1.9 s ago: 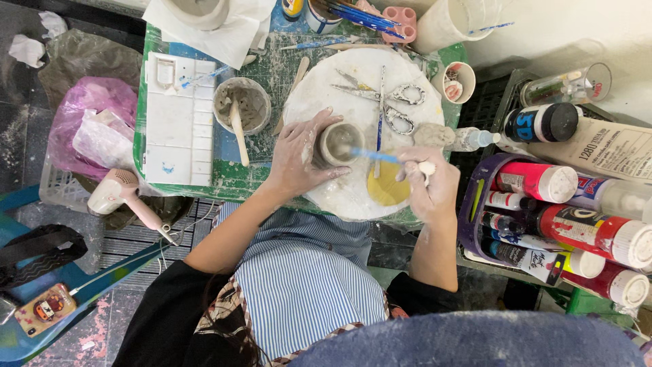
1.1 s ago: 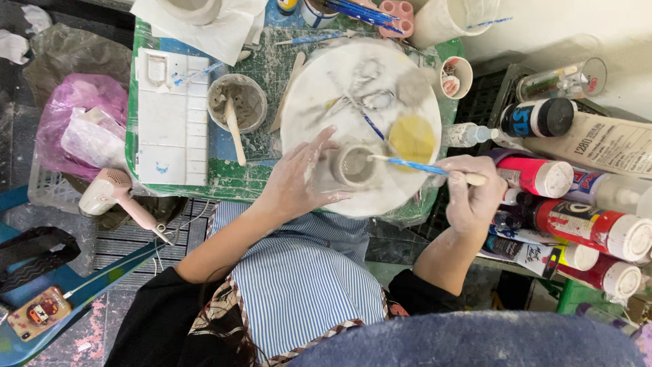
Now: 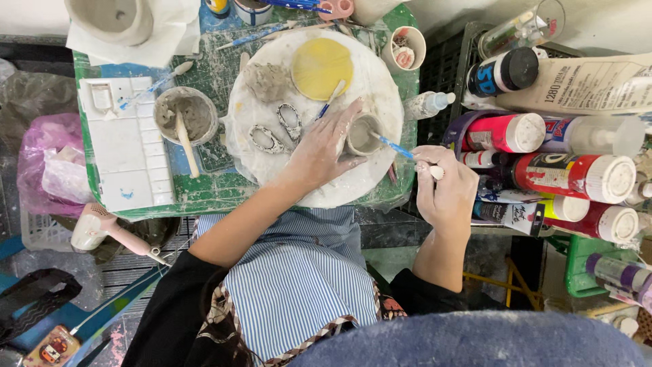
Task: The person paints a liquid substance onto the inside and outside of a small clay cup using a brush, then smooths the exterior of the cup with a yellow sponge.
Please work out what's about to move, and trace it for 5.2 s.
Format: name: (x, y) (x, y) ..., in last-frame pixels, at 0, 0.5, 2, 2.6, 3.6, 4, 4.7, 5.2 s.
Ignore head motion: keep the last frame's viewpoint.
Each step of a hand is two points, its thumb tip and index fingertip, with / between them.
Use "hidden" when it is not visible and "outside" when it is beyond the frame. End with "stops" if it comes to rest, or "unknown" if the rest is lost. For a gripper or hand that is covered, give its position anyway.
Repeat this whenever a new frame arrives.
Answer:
small grey clay cup: (363, 135) (364, 134) (316, 157) (316, 158) (316, 156) (316, 156) (357, 139) (357, 135)
blue-handled brush: (402, 152) (396, 152) (377, 135) (325, 108) stops
left hand: (363, 165)/(356, 101) (363, 163)/(353, 101) (328, 191)/(302, 119) (329, 181)/(299, 119) (327, 178)/(302, 123) (329, 181)/(297, 118) (354, 169)/(359, 95) (357, 167)/(350, 88)
right hand: (422, 158)/(424, 157) (415, 153)/(415, 152) (398, 151)/(408, 150) (314, 192)/(325, 151) (307, 193)/(317, 156) (320, 196)/(318, 157) (334, 180)/(359, 133) (344, 179)/(352, 146)

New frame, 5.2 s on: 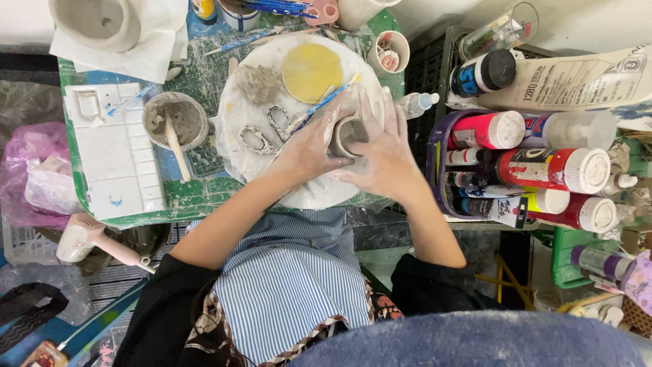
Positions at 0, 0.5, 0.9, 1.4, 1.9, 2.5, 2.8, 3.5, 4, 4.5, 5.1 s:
small grey clay cup: (350, 137) (351, 138) (346, 147) (314, 160) (308, 155) (308, 155) (308, 155) (283, 112) (279, 111) (282, 115) (284, 145)
left hand: (351, 167)/(343, 90) (353, 165)/(345, 94) (338, 191)/(349, 99) (323, 195)/(291, 119) (311, 186)/(281, 108) (310, 185)/(277, 106) (311, 186)/(277, 103) (298, 139)/(266, 85) (300, 142)/(248, 77) (298, 145)/(261, 89) (302, 171)/(268, 114)
right hand: (339, 180)/(345, 147) (335, 179)/(354, 129) (371, 159)/(367, 134) (330, 179)/(318, 155) (315, 191)/(312, 166) (329, 184)/(323, 159) (321, 190)/(324, 165) (275, 156)/(286, 109) (297, 137)/(292, 109) (313, 129)/(315, 107) (295, 185)/(303, 152)

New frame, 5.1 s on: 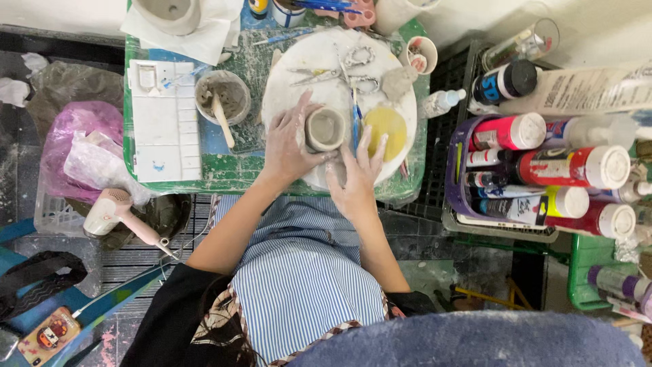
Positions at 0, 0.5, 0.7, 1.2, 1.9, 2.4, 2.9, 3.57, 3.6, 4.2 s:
small grey clay cup: (325, 129) (325, 127) (331, 130) (337, 138) (339, 135) (343, 136) stops
left hand: (337, 158)/(314, 98) (336, 157)/(306, 95) (336, 164)/(311, 108) (336, 170)/(309, 123) (339, 172)/(309, 124) (354, 173)/(329, 89) (354, 162)/(327, 95) (353, 165)/(326, 91) (353, 165)/(325, 91) (352, 164)/(331, 99)
right hand: (329, 172)/(339, 141) (334, 168)/(345, 137) (335, 164)/(346, 137) (338, 167)/(358, 140) (340, 169)/(356, 141) (405, 123)/(414, 97) outside (332, 167)/(342, 121) (329, 172)/(338, 125) (345, 150)/(347, 117)

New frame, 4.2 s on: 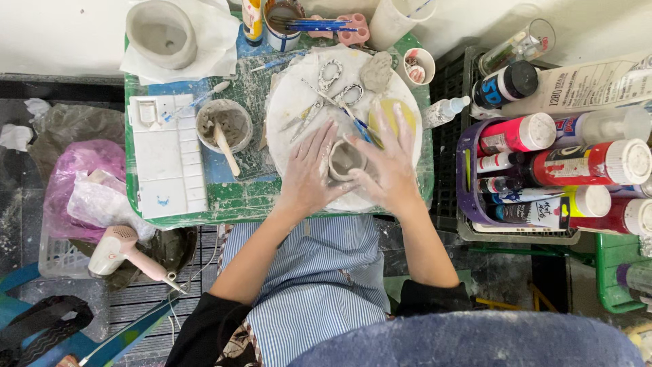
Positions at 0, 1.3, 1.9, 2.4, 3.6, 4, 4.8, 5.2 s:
left hand: (356, 186)/(331, 125) (350, 203)/(328, 153) (350, 210)/(336, 169) (328, 192)/(315, 151) (351, 182)/(325, 133) (345, 174)/(324, 133) (352, 180)/(323, 133) (352, 180)/(315, 130)
right hand: (347, 175)/(348, 142) (346, 178)/(344, 151) (354, 178)/(346, 167) (353, 188)/(346, 173) (357, 184)/(360, 156) (321, 203)/(335, 169) (360, 158)/(365, 122) (361, 133)/(361, 93)

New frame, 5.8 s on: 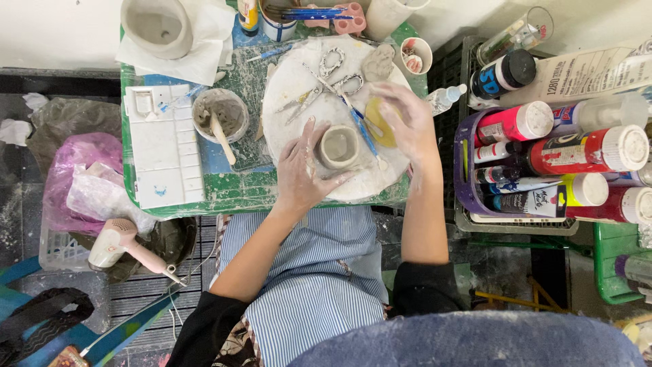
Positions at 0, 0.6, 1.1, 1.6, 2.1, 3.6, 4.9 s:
small grey clay cup: (338, 148) (334, 153) (336, 152) (336, 151) (336, 151) (335, 150) (330, 171)
lump of grey clay: (378, 62) (378, 62) (378, 62) (378, 62) (378, 62) (378, 62) (388, 162)
left hand: (351, 175)/(313, 120) (342, 167)/(323, 126) (347, 167)/(327, 129) (347, 166)/(320, 124) (354, 171)/(322, 128) (353, 173)/(311, 118) (346, 180)/(314, 133)
right hand: (380, 109)/(377, 87) (314, 181)/(328, 140) (328, 180)/(332, 142) (321, 179)/(324, 148) (337, 168)/(337, 145) (396, 162)/(383, 145) (370, 166)/(400, 144)

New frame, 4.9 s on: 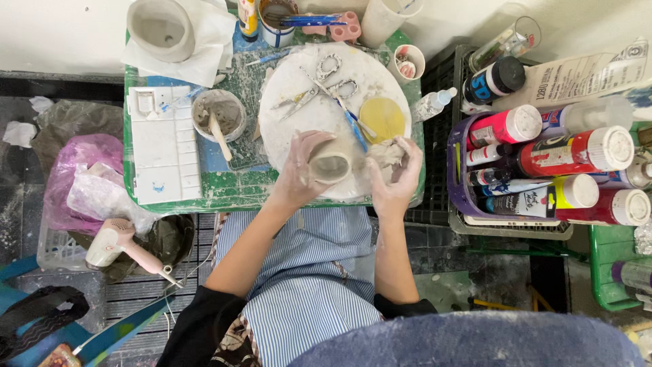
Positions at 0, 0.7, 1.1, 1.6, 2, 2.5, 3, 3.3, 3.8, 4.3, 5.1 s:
small grey clay cup: (330, 164) (317, 178) (320, 187) (318, 187) (316, 197) (309, 193) (281, 171) (304, 150) (295, 144) stops
round yellow sponge: (381, 120) (381, 120) (381, 120) (381, 120) (381, 120) (381, 120) (381, 120) (382, 119) outside outside (388, 84)
lump of grey clay: (386, 156) (340, 145) stops
left hand: (345, 175)/(315, 126) (342, 206)/(282, 138) (342, 213)/(311, 139) (342, 220)/(291, 138) (335, 241)/(295, 141) (330, 226)/(279, 144) (298, 202)/(262, 120) (282, 150)/(308, 109) (259, 139)/(303, 110) (261, 135)/(307, 107) (254, 121)/(305, 108)
right hand: (368, 161)/(398, 139) (350, 172)/(325, 156) (348, 172)/(321, 162) (343, 171)/(314, 167) (336, 172)/(308, 172) (343, 170)/(308, 175) (394, 143)/(399, 125) (384, 122)/(408, 97) outside outside (392, 101)/(413, 73)

